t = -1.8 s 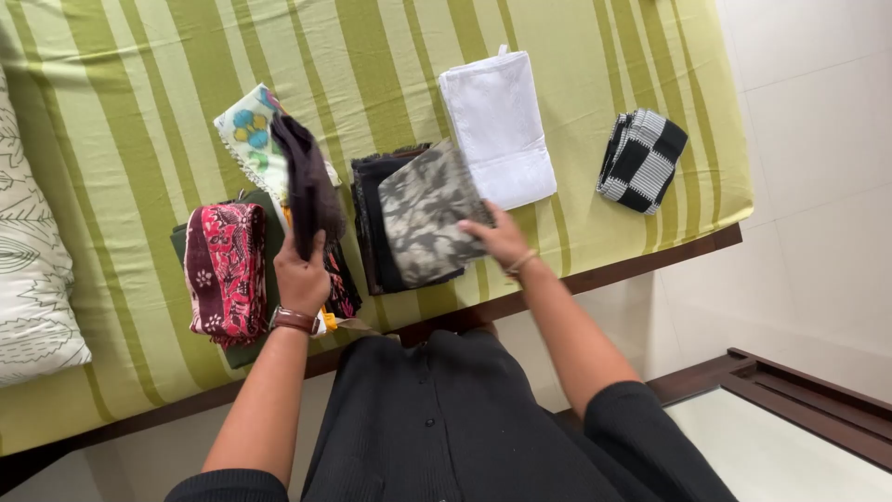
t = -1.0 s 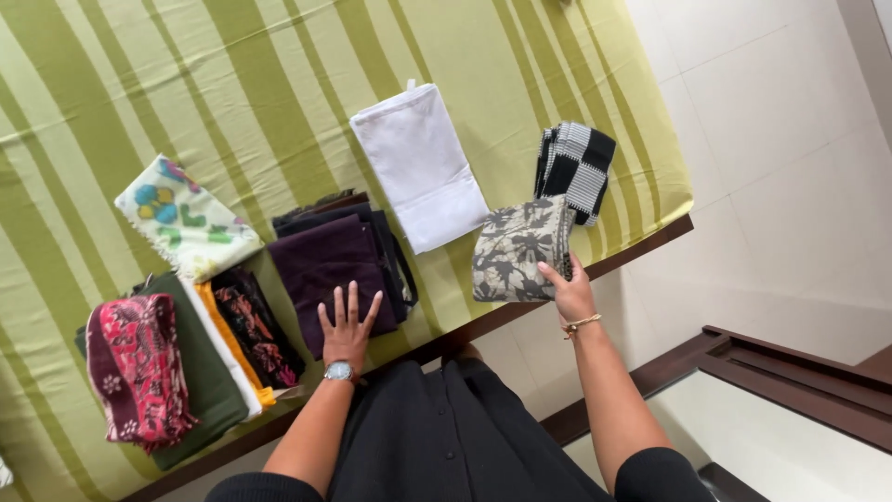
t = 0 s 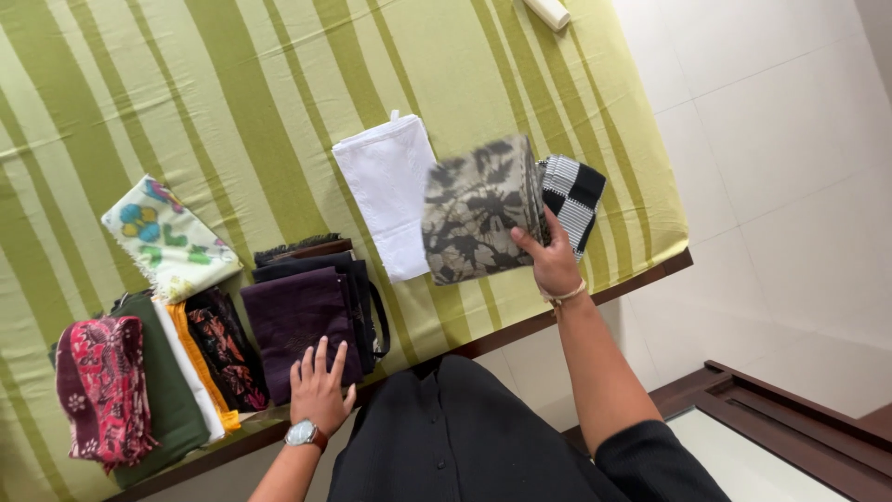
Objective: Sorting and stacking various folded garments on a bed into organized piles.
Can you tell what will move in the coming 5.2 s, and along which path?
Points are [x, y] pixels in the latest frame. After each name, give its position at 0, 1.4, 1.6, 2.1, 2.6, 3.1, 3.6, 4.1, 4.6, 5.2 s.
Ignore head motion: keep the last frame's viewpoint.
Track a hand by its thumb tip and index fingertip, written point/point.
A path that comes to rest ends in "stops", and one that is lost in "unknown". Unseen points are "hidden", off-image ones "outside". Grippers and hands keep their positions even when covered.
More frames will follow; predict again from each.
grey leaf-print folded cloth: [481, 209] [356, 302] [368, 301] [389, 301] [402, 205] [409, 205] [414, 213] stops
purple folded cloth with diamond motif: [301, 329] [301, 329] [301, 329] [301, 329] [301, 329] [301, 329] [301, 329] [301, 329] [299, 333] [241, 285]
left hand: [353, 385]/[343, 343] [347, 283]/[372, 274] [357, 286]/[382, 282] [343, 281]/[344, 267] [345, 184]/[341, 169] [394, 237]/[372, 221] [397, 248]/[377, 231] [307, 352]/[284, 329] [308, 401]/[301, 354] [200, 318]/[207, 315]
right hand: [515, 229]/[524, 195] [365, 388]/[372, 333] [371, 378]/[362, 296] [415, 323]/[414, 274] [447, 219]/[447, 190] [447, 224]/[457, 197] [446, 231]/[461, 208] [369, 327]/[369, 310] [320, 344]/[332, 328] [367, 344]/[383, 326]

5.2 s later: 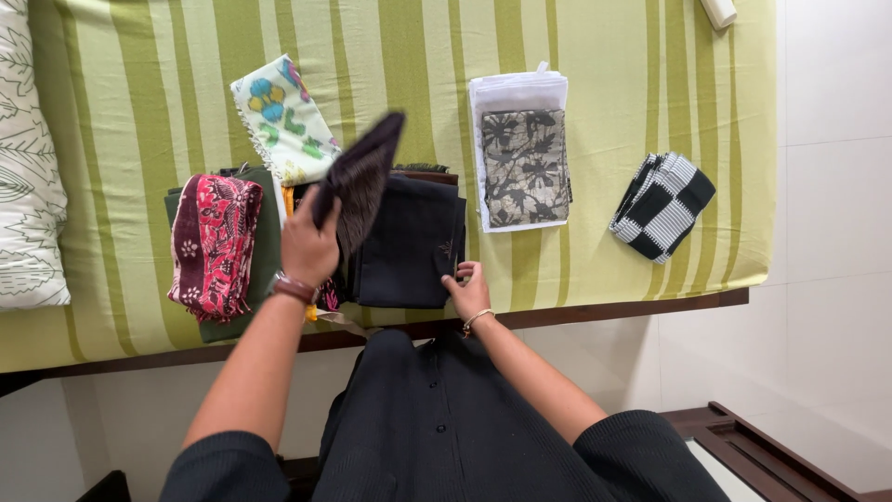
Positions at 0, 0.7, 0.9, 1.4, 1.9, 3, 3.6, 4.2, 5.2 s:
purple folded cloth with diamond motif: [358, 184] [377, 100] stops
black folded cloth with patterned border: [411, 244] [411, 244] [406, 237] [406, 232] [413, 218] [522, 172] [530, 162] [409, 226] [411, 225]
left hand: [337, 199]/[338, 199] [408, 273]/[410, 234] [400, 312]/[410, 266] [391, 278]/[403, 265] [391, 255]/[400, 240] [477, 159]/[469, 146] [515, 178]/[505, 169] [390, 244]/[384, 223] [384, 248]/[379, 229]
right hand: [444, 279]/[461, 268] [436, 298]/[461, 285] [440, 290]/[452, 289] [462, 275]/[467, 270] [453, 249]/[482, 194] [554, 201]/[564, 197] [561, 186]/[570, 166] [536, 198]/[575, 181] [535, 183]/[563, 180]

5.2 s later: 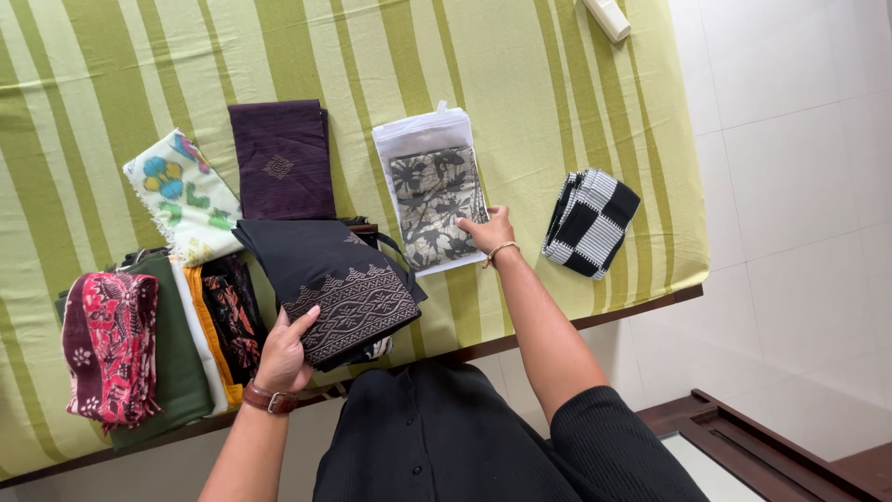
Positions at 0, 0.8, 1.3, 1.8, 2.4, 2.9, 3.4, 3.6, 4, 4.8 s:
grey leaf-print folded cloth: [438, 208] [565, 188] stops
black folded cloth with patterned border: [332, 286] [371, 274] [408, 279] [427, 232] [424, 192] [422, 188] [421, 194] [423, 193] [427, 181] [425, 194]
left hand: [304, 317]/[298, 296] [343, 302]/[341, 282] [366, 307]/[370, 285] [389, 255]/[385, 239] [400, 237]/[387, 227] [459, 243]/[454, 210] [377, 200]/[379, 202] [383, 208]/[385, 210] [412, 200]/[416, 194] [409, 229]/[378, 202]
right hand: [451, 226]/[483, 215] [573, 217]/[598, 215] [468, 262]/[458, 242] [466, 228]/[477, 173] [474, 222]/[477, 205] [472, 218]/[468, 211] [475, 193]/[471, 187] [478, 196]/[476, 197] [424, 216]/[419, 215] [473, 221]/[484, 211]

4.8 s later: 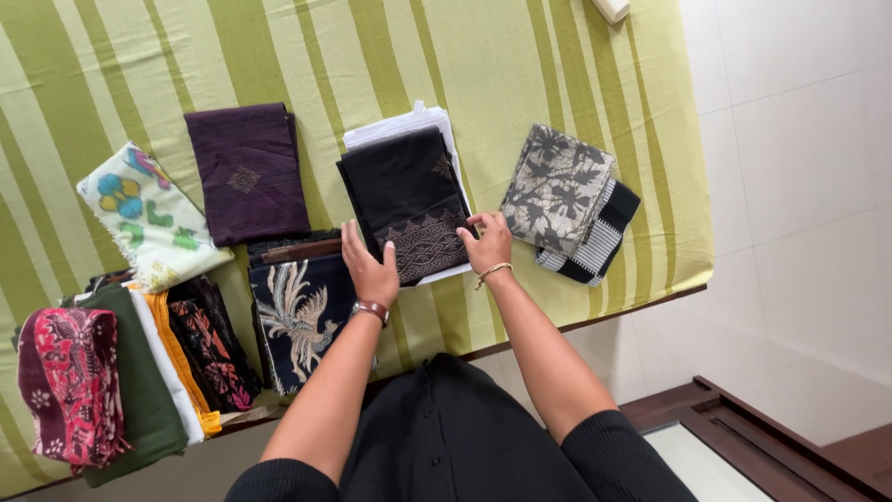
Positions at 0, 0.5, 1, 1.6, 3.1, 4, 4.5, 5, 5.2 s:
grey leaf-print folded cloth: [557, 187] [557, 187] [557, 187] [557, 187] [563, 191] [410, 248] [422, 217] stops
black folded cloth with patterned border: [406, 205] [405, 207] [404, 207] [407, 203] [398, 168] stops
left hand: [389, 245]/[353, 218] [382, 234]/[361, 222] [386, 234]/[365, 215] [374, 227]/[361, 209] [409, 243]/[402, 223] [386, 221]/[368, 192] [391, 209]/[378, 205] [389, 193]/[372, 188] [385, 196]/[371, 190]
right hand: [459, 232]/[470, 221] [456, 217]/[461, 209] [437, 228]/[457, 207] [443, 219]/[451, 206] [563, 205]/[562, 206] [454, 288]/[468, 240] [452, 253]/[477, 218] [456, 241]/[477, 224] [456, 244]/[477, 226]

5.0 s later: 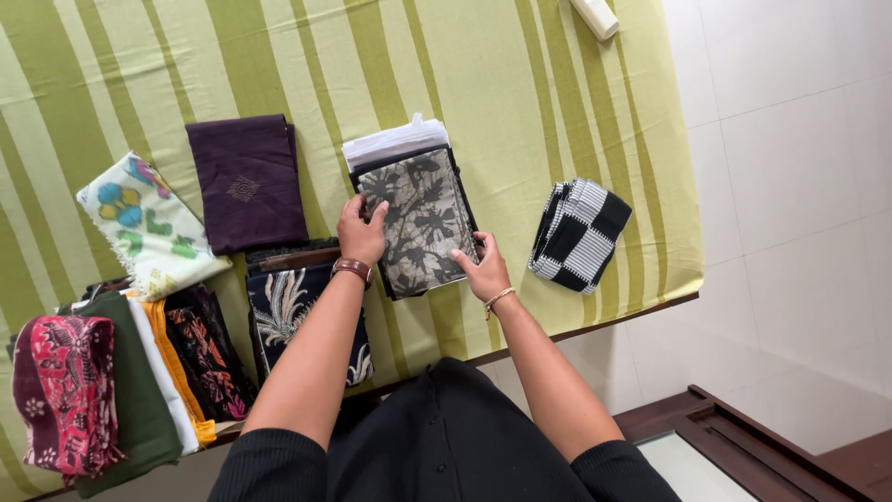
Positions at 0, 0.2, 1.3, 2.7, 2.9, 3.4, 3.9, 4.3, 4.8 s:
navy folded cloth with bird print: [293, 321] [293, 321] [293, 321] [293, 321] [293, 321] [297, 319] [354, 371] [417, 235] [403, 246]
left hand: [387, 205]/[370, 200] [384, 207]/[369, 202] [295, 373]/[271, 342] [302, 396]/[279, 354] [306, 393]/[313, 367] [277, 356]/[287, 348] [341, 454]/[361, 439] [406, 314]/[420, 296] [380, 286]/[322, 260]
right hand: [453, 251]/[474, 235] [453, 254]/[473, 237] [354, 344]/[353, 319] [335, 318]/[330, 270] [338, 326]/[343, 290] [395, 340]/[383, 345] [351, 365]/[361, 343] [453, 240]/[465, 219] [432, 248]/[430, 220]

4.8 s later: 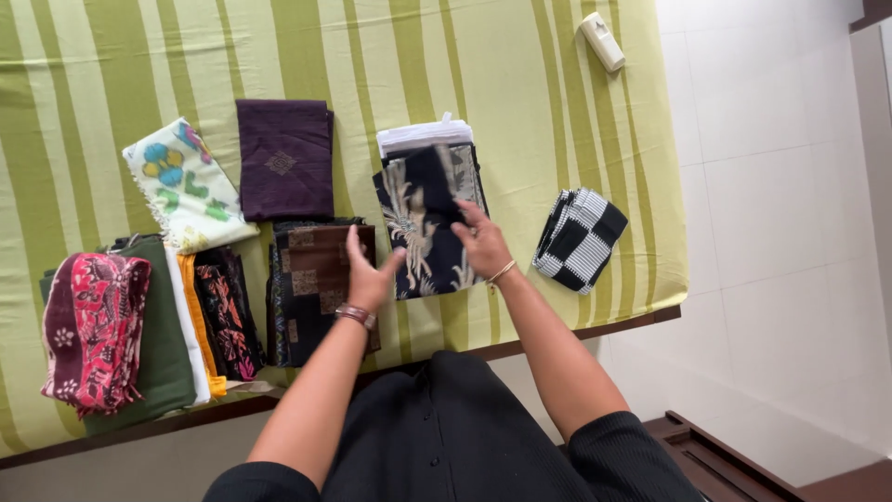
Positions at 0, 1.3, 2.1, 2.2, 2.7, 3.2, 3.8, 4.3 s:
grey leaf-print folded cloth: [464, 174] [434, 210] [534, 195] [574, 208] [586, 241] [519, 198] [435, 204] [439, 208]
navy folded cloth with bird print: [425, 223] [316, 278] [361, 268] [404, 234] [433, 211] [421, 209] hidden hidden
left hand: [406, 251]/[351, 225] [289, 284]/[287, 276] [333, 260]/[334, 250] [365, 229]/[366, 222] [402, 213]/[389, 201] [412, 206]/[380, 177] [419, 229]/[397, 212] [368, 273]/[353, 246]
right hand: [453, 225]/[454, 200] [450, 234]/[484, 227] [559, 215]/[571, 193] [601, 225]/[616, 206] [612, 253]/[625, 237] [553, 217]/[566, 188] [469, 217]/[486, 199] [444, 255]/[456, 232]

